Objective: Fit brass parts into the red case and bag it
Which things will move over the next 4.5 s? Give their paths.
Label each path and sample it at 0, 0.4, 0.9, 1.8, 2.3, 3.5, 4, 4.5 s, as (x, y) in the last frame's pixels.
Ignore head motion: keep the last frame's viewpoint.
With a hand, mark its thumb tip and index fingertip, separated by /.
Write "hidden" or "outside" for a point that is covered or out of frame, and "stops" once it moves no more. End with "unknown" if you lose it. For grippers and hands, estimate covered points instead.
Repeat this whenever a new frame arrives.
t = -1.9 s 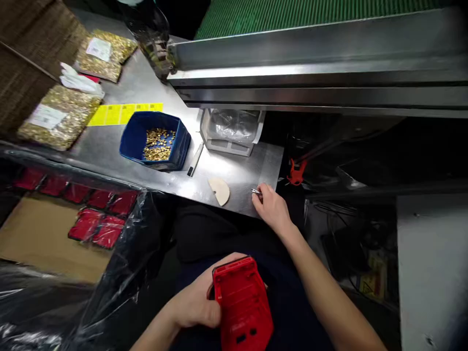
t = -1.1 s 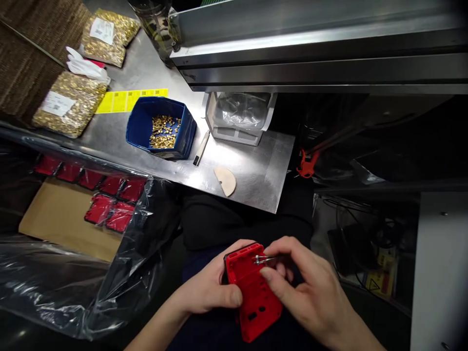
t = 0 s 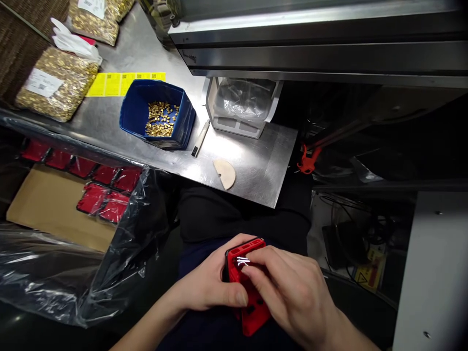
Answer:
red plastic case with black trim: (247, 285) (250, 281) (250, 281) (251, 287) (251, 286) (247, 278) (242, 269) (237, 281)
small metal nail clipper: (244, 261) (269, 198) (268, 234) (237, 254) (250, 244) (271, 178) (256, 176) (256, 174)
left hand: (247, 304)/(265, 249) (236, 284)/(258, 242) (237, 282)/(258, 244) (243, 284)/(264, 257) (242, 285)/(264, 259) (236, 276)/(256, 241) (237, 267)/(252, 235) (214, 331)/(258, 244)
right hand: (254, 272)/(247, 274) (267, 203)/(271, 198) (270, 240)/(269, 228) (252, 259)/(246, 257) (263, 252)/(254, 246) (268, 182)/(271, 175) (250, 178)/(258, 173) (279, 247)/(272, 240)

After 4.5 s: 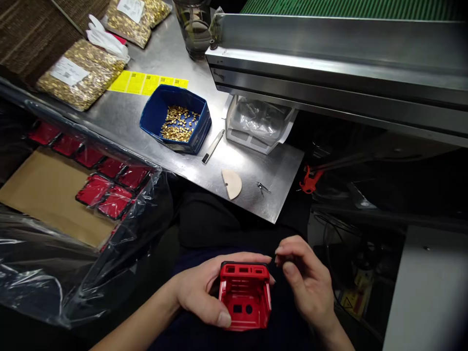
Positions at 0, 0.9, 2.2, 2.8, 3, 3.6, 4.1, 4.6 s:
red plastic case with black trim: (245, 295) (250, 279) (275, 307) (279, 304) (279, 302) (268, 284) (268, 248) (269, 251)
left hand: (222, 345)/(266, 260) (259, 290)/(265, 235) (282, 344)/(283, 310) (285, 340)/(283, 307) (288, 337)/(284, 307) (279, 298)/(285, 246) (253, 224)/(263, 219) (258, 242)/(268, 225)
right hand: (284, 265)/(279, 257) (274, 293)/(262, 282) (281, 275)/(280, 288) (284, 275)/(284, 287) (288, 267)/(285, 277) (293, 237)/(288, 239) (271, 259)/(264, 261) (274, 250)/(265, 257)

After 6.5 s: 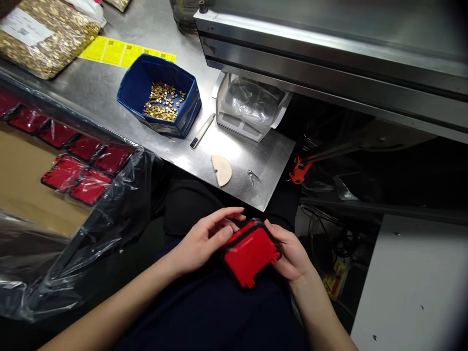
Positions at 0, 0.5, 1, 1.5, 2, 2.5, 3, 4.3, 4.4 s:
red plastic case with black trim: (252, 253) (212, 267) (192, 258) (199, 260) (200, 258) (198, 257) (197, 256) stops
beige half-round pad: (222, 171) (222, 171) (225, 229) (214, 261) (215, 251) (213, 251) (210, 252) (199, 245) (205, 239)
left hand: (235, 227)/(245, 211) (195, 239)/(228, 223) (188, 220)/(208, 224) (200, 223)/(215, 231) (201, 222)/(215, 233) (201, 221)/(214, 232) (201, 220)/(215, 230) stops
right hand: (263, 220)/(255, 231) (228, 170)/(234, 169) (224, 238)/(220, 231) (210, 267)/(220, 268) (208, 260)/(221, 260) (206, 261)/(218, 260) (206, 261)/(216, 262) (201, 255)/(215, 253) (202, 252)/(216, 249)

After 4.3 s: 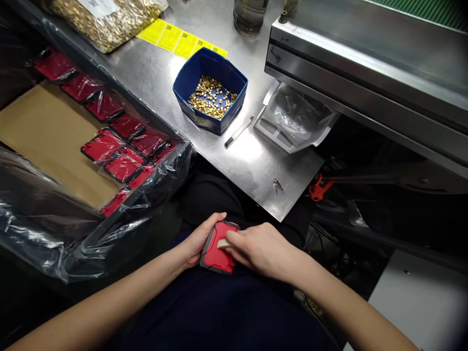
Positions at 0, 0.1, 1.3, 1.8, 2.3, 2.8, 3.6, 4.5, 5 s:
red plastic case with black trim: (219, 248) (219, 248) (218, 244) (224, 235) (227, 241) (222, 241) (235, 251) (229, 237) (222, 237)
beige half-round pad: (225, 243) (232, 238) (253, 176) (257, 177) stops
orange air blow gun: (319, 188) (319, 188) (319, 188) (315, 188) (288, 260) (266, 258) (290, 278) (327, 216) (311, 195)
left hand: (226, 215)/(236, 230) (225, 215)/(236, 230) (210, 208)/(230, 219) (217, 218)/(228, 215) (231, 235)/(227, 213) (224, 241)/(222, 215) (229, 267)/(251, 225) (231, 219)/(229, 203) (221, 218)/(219, 205)
right hand: (231, 253)/(241, 253) (232, 251)/(242, 250) (265, 166)/(269, 160) (322, 191)/(312, 182) (298, 267)/(293, 263) (275, 263)/(279, 261) (296, 287)/(306, 288) (328, 214)/(320, 202) (312, 196)/(310, 189)

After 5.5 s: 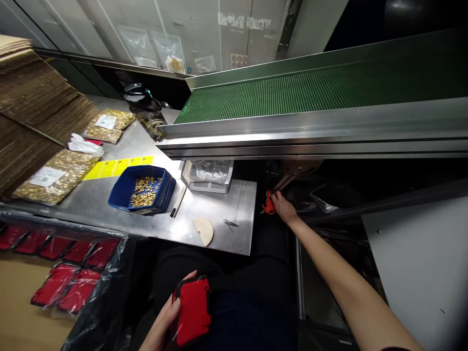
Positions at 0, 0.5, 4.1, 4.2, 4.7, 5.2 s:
red plastic case with black trim: (193, 310) (198, 289) (203, 227) stops
left hand: (179, 290)/(192, 273) (181, 276)/(193, 263) (157, 285)/(154, 301) (154, 280)/(151, 294) (217, 172)/(213, 171) (213, 171)/(212, 179)
right hand: (272, 205)/(271, 200) (254, 243)/(251, 233) (269, 290)/(267, 293) (269, 283)/(265, 287) (232, 281)/(231, 283) (237, 252)/(235, 259)

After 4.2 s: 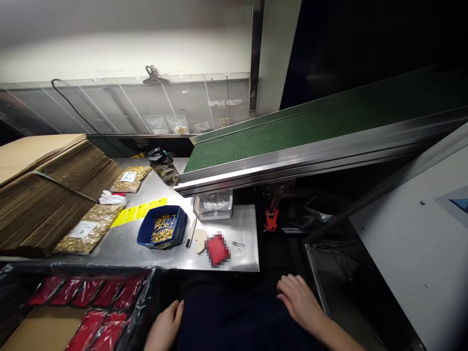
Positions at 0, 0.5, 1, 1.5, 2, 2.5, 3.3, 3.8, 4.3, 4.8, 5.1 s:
red plastic case with black trim: (217, 250) (217, 250) (217, 250) (217, 250) (217, 250) (217, 250) (217, 250) (225, 247) (242, 289) (245, 278) (247, 272)
small clear plastic bag: hidden (218, 203) (214, 203) (240, 246) (272, 263) (263, 270) (216, 298) (221, 294) (235, 265) (234, 262) (239, 262)
left hand: (182, 304)/(181, 319) (223, 201)/(220, 201) (219, 201)/(219, 207) (235, 250)/(235, 235) (259, 262)/(257, 251) (248, 274)/(251, 271) (203, 304)/(202, 318) (207, 294)/(204, 324) (224, 277)/(218, 299) (224, 279)/(223, 291) (229, 283)/(229, 292)
right hand: (282, 292)/(280, 297) (249, 293)/(248, 296) (248, 262)/(247, 269) (242, 250)/(238, 253) (276, 271)/(277, 278) (278, 265)/(287, 284) (226, 261)/(227, 266) (227, 258)/(228, 253) (253, 304)/(254, 308) (247, 287)/(250, 291) (249, 282)/(251, 285)

